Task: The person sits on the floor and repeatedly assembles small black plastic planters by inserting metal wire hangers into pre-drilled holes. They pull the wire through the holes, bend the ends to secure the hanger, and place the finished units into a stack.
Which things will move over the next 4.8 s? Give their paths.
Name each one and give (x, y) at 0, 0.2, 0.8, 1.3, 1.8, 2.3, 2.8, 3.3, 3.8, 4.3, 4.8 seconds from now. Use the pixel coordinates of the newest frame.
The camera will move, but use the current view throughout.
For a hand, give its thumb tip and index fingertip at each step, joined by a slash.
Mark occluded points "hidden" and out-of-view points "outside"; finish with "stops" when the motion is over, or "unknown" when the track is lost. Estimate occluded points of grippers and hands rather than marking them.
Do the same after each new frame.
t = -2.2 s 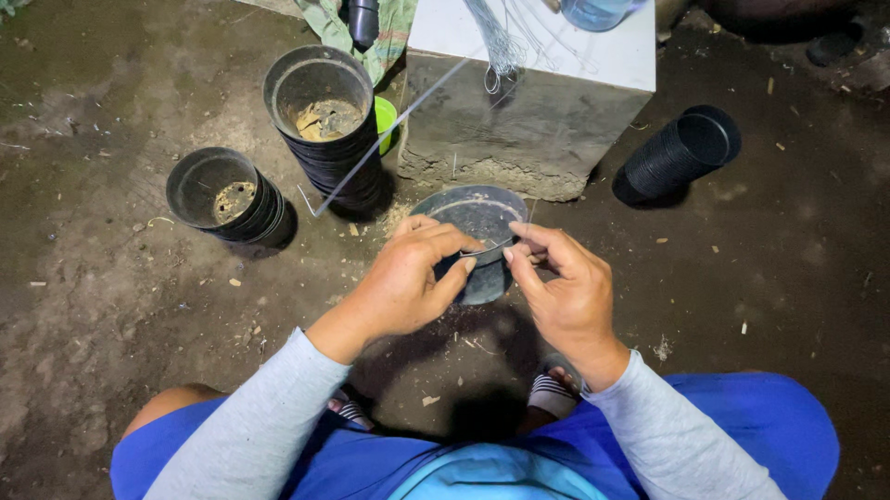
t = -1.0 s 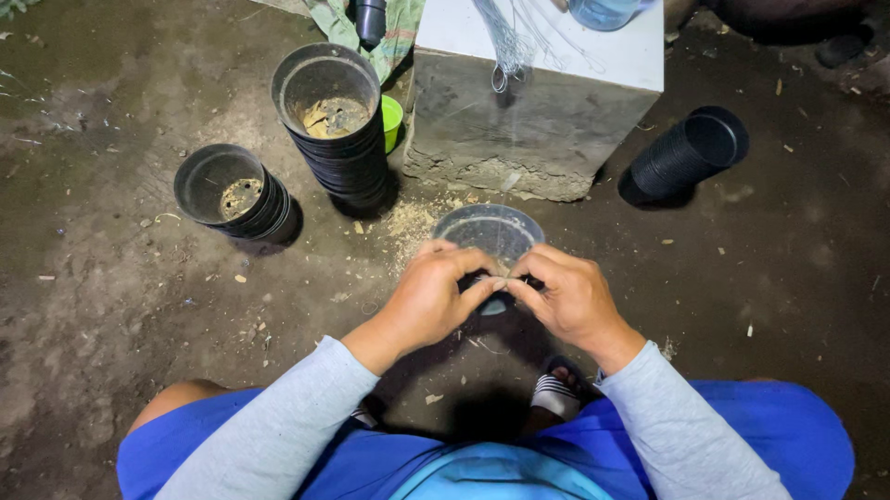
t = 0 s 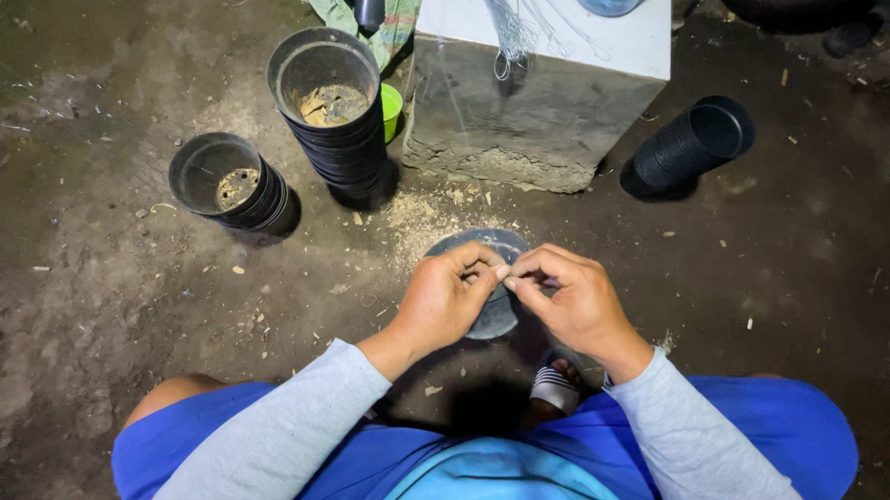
small black plastic pot: (484, 281) (482, 272) (493, 301) (500, 310) (502, 286) (534, 283) (484, 226) (481, 252) (489, 281) (501, 283) (500, 279)
thin metal wire hanger: (460, 139) (476, 127) (497, 133) (527, 147) (546, 68) (502, 99) (645, 128) (542, 166) (530, 139) (554, 129) (551, 130)
left hand: (499, 273)/(500, 272) (498, 265)/(495, 267) (508, 277)/(506, 270) (520, 286)/(518, 277) (449, 208)/(444, 189) (474, 300)/(485, 282) (479, 284)/(488, 270) (480, 267)/(481, 251) (479, 262)/(488, 253) (480, 270)/(490, 264) (484, 272)/(494, 266)
right hand: (511, 285)/(512, 274) (512, 285)/(516, 278) (506, 288)/(513, 283) (519, 308)/(519, 296) (559, 288)/(562, 286) (602, 249)/(587, 231) (581, 238)/(532, 243) (544, 248)/(536, 260) (547, 273)/(531, 261) (541, 259)/(543, 231) (537, 258)/(540, 233)

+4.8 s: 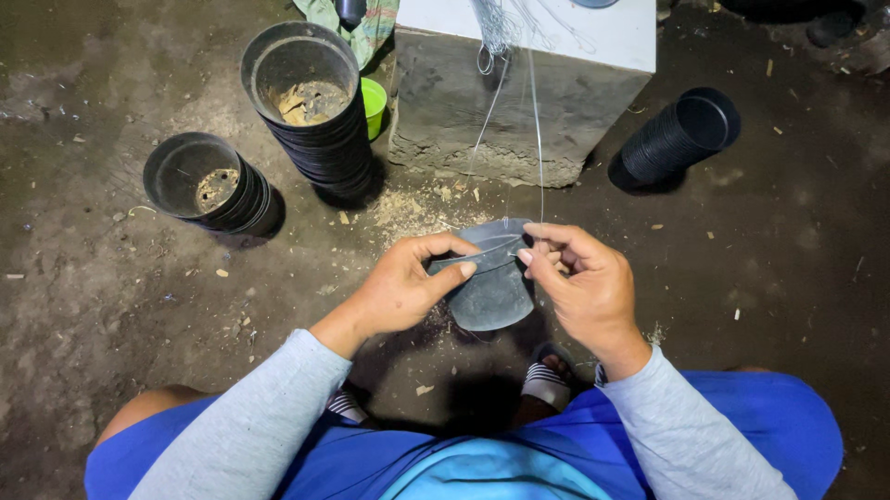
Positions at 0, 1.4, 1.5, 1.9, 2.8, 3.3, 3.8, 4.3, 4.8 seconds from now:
small black plastic pot: (488, 276) (488, 269) (488, 269) (473, 241) (459, 219) (461, 231) (472, 258) (472, 271) (479, 256)
thin metal wire hanger: (537, 125) (540, 123) (537, 124) (541, 123) (578, 177) (551, 137) (510, 136) (527, 138) (574, 134)
left hand: (471, 270)/(482, 263) (476, 268)/(482, 256) (478, 267)/(486, 255) (481, 272)/(487, 255) (487, 288)/(498, 265) (484, 276)/(489, 259) (470, 284)/(476, 268) (466, 293)/(476, 279) (482, 299)/(477, 282)
right hand: (525, 255)/(527, 230) (529, 247)/(532, 229) (528, 248)/(532, 230) (528, 250)/(530, 238) (524, 256)/(525, 254) (519, 258)/(524, 251) (510, 278)/(511, 261) (511, 283)/(512, 271) (501, 290)/(509, 279)

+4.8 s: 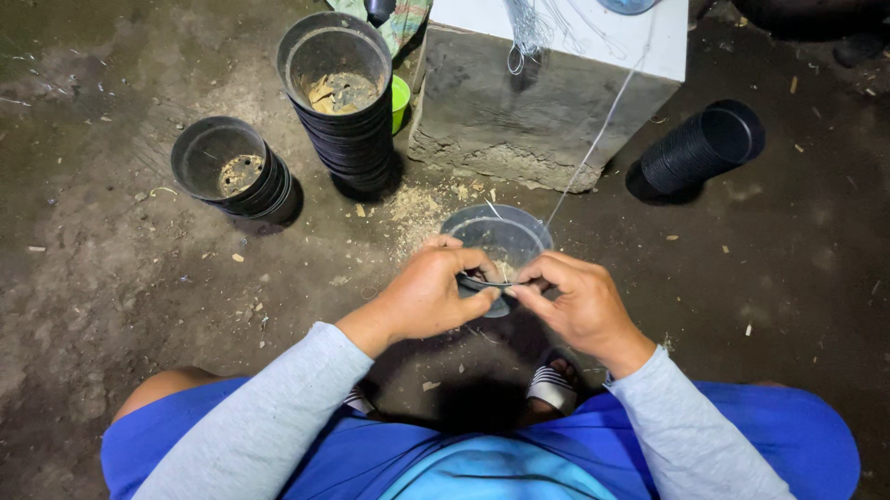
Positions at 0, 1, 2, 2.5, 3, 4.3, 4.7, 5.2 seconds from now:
small black plastic pot: (495, 256) (485, 266) (490, 299) (484, 289) (464, 283) (309, 198) (228, 155) (236, 165)
thin metal wire hanger: (598, 139) (526, 143) (544, 134) (554, 138) (437, 186) (199, 152) (113, 109) hidden
left hand: (496, 298)/(492, 281) (505, 278)/(509, 268) (507, 280)/(506, 275) (503, 285)/(505, 281) (455, 190)/(450, 173) (146, 32)/(161, 32) outside/(27, 14) (105, 62)/(65, 30)
right hand: (515, 291)/(523, 280) (518, 291)/(517, 283) (504, 288)/(512, 286) (498, 313)/(499, 302) (463, 328)/(471, 322) (369, 238)/(356, 224) (275, 194)/(271, 182) (270, 210)/(259, 189)

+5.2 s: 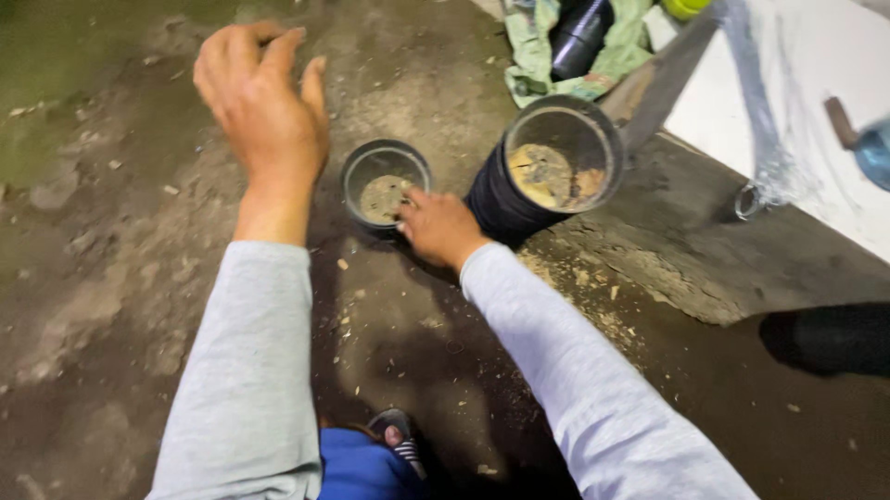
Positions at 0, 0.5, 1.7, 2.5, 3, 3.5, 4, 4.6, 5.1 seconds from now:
thin metal wire hanger: hidden hidden outside (570, 265) (535, 270) (531, 272) (625, 278) (499, 348) (633, 349)
left hand: (318, 62)/(300, 25) (286, 94)/(204, 4) (642, 301)/(640, 271) (575, 230)/(584, 228) (541, 191)/(551, 189) (543, 197)/(551, 194) (606, 291)/(608, 278) (619, 380)/(625, 368) (624, 367)/(633, 342)
right hand: (389, 229)/(385, 203) (615, 263)/(614, 261) outside (575, 392)/(563, 383) (542, 409)/(530, 403) (524, 419)/(513, 415) (628, 368)/(641, 335) (638, 380)/(652, 368) (660, 349)/(667, 353)

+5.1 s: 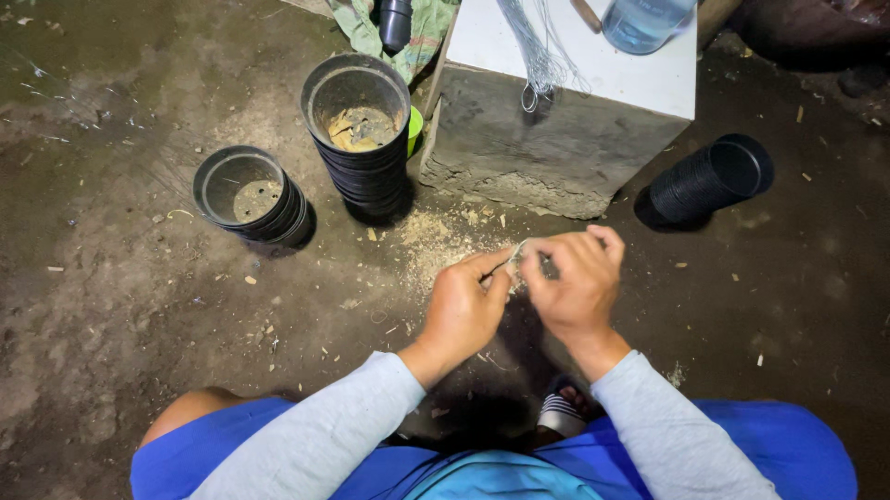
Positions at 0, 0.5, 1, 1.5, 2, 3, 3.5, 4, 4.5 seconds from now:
thin metal wire hanger: (512, 256) (496, 260) (491, 256) (506, 303) (502, 305) (492, 307) (497, 310) (507, 280) (492, 295)
left hand: (510, 273)/(512, 251) (466, 274)/(468, 268) (469, 240)/(463, 223) (476, 249)/(481, 237) (492, 269)/(497, 249) (489, 261)/(499, 242) (489, 265)/(499, 237) (480, 257)/(490, 232) (481, 243)/(489, 233)
right hand: (532, 247)/(537, 248) (552, 254)/(558, 223) (516, 270)/(510, 272) (506, 285)/(494, 287) (508, 282)/(501, 289) (521, 272)/(514, 281) (503, 294)/(501, 304) (521, 285)/(515, 300) (520, 286)/(505, 302)

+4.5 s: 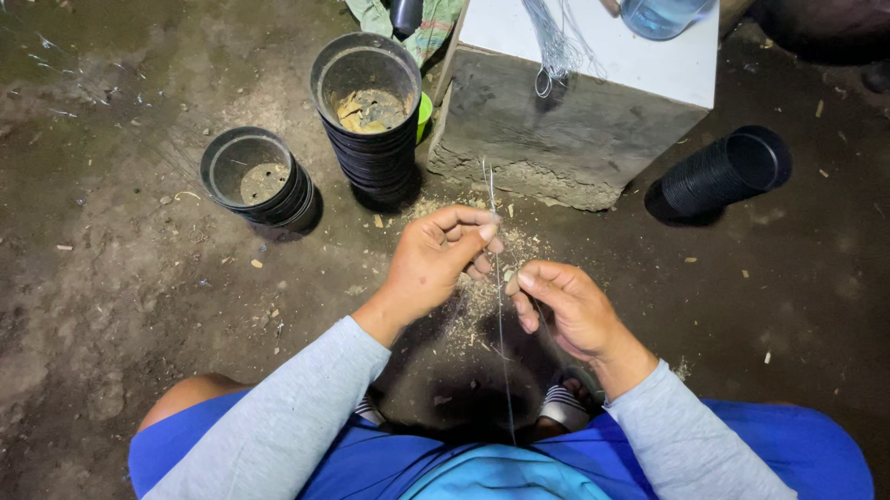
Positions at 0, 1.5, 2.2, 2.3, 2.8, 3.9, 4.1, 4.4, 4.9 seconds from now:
small black plastic pot: (364, 86) (364, 86) (369, 85) (369, 85) (362, 66) (491, 279) (487, 275) (482, 274) (480, 284)
thin metal wire hanger: (498, 285) (455, 193) (514, 230) (539, 210) (547, 181) (573, 142) (560, 145) (549, 148) (509, 151)
left hand: (488, 232)/(497, 222) (414, 151)/(414, 146) (414, 142)/(411, 123) (414, 129)/(402, 108) (386, 84)/(378, 80) (486, 266)/(490, 251) (487, 269)/(491, 253) (486, 270)/(491, 255) (490, 280)/(495, 268)
right hand: (527, 277)/(511, 292) (538, 336)/(517, 302) (517, 346)/(503, 345) (517, 337)/(503, 334) (522, 309)/(508, 299) (518, 276)/(519, 248) (517, 278)/(514, 251) (515, 279)/(512, 252) (507, 285)/(506, 259)

